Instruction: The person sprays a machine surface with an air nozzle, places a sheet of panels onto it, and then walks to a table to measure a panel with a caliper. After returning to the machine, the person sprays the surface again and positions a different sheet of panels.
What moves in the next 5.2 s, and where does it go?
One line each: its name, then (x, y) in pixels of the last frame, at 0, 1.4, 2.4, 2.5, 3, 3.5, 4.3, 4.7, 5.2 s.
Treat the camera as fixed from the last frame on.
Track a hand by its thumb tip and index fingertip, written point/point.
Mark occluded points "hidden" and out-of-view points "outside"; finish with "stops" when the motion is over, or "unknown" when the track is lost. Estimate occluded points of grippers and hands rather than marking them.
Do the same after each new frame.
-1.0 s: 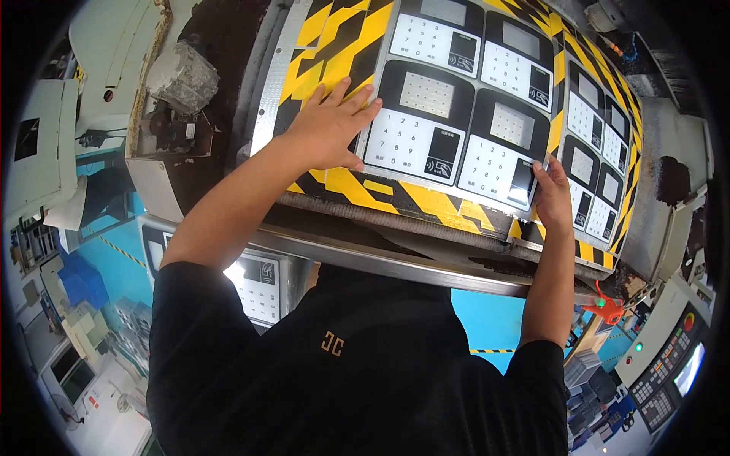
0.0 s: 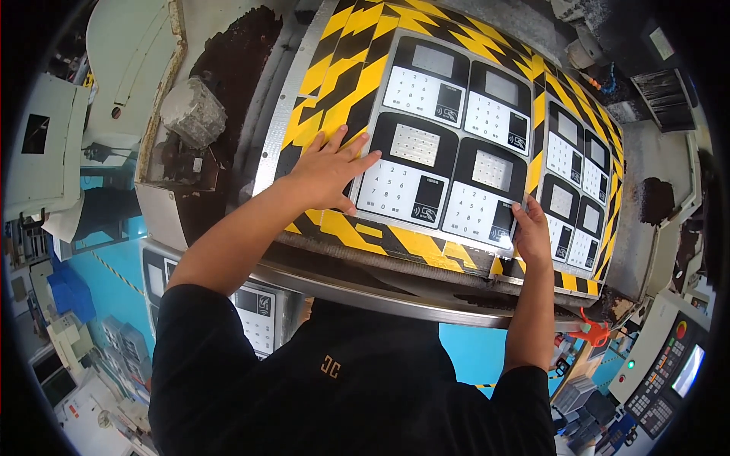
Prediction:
left hand: (349, 210)/(375, 153) (334, 208)/(368, 151) unknown
right hand: (516, 204)/(515, 193) (495, 218)/(522, 186) (503, 218)/(525, 188) (504, 218)/(527, 187) (511, 223)/(538, 190) (644, 271)/(645, 267) (597, 246)/(594, 237) stops

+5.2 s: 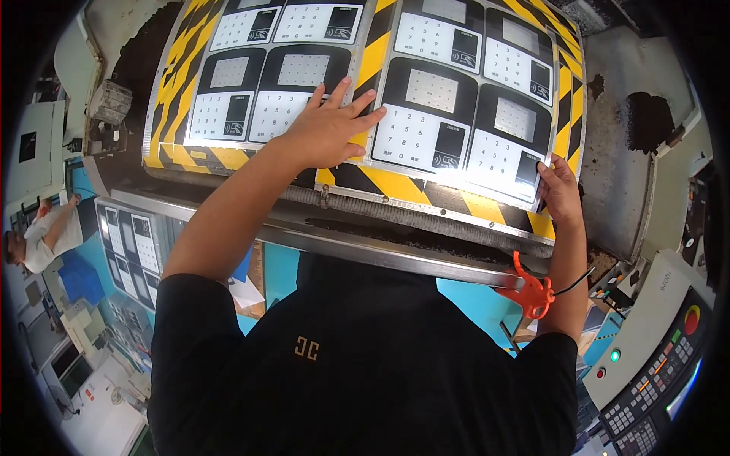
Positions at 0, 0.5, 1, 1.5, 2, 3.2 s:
left hand: (360, 146)/(382, 110) (362, 152)/(382, 110) (366, 158)/(405, 103) (365, 158)/(409, 104) (366, 159)/(413, 105) (362, 161)/(407, 107)
right hand: (542, 165)/(541, 157) (541, 164)/(540, 157) (540, 164)/(541, 157) (541, 165)/(542, 159) (544, 167)/(547, 160) (620, 238)/(641, 248)

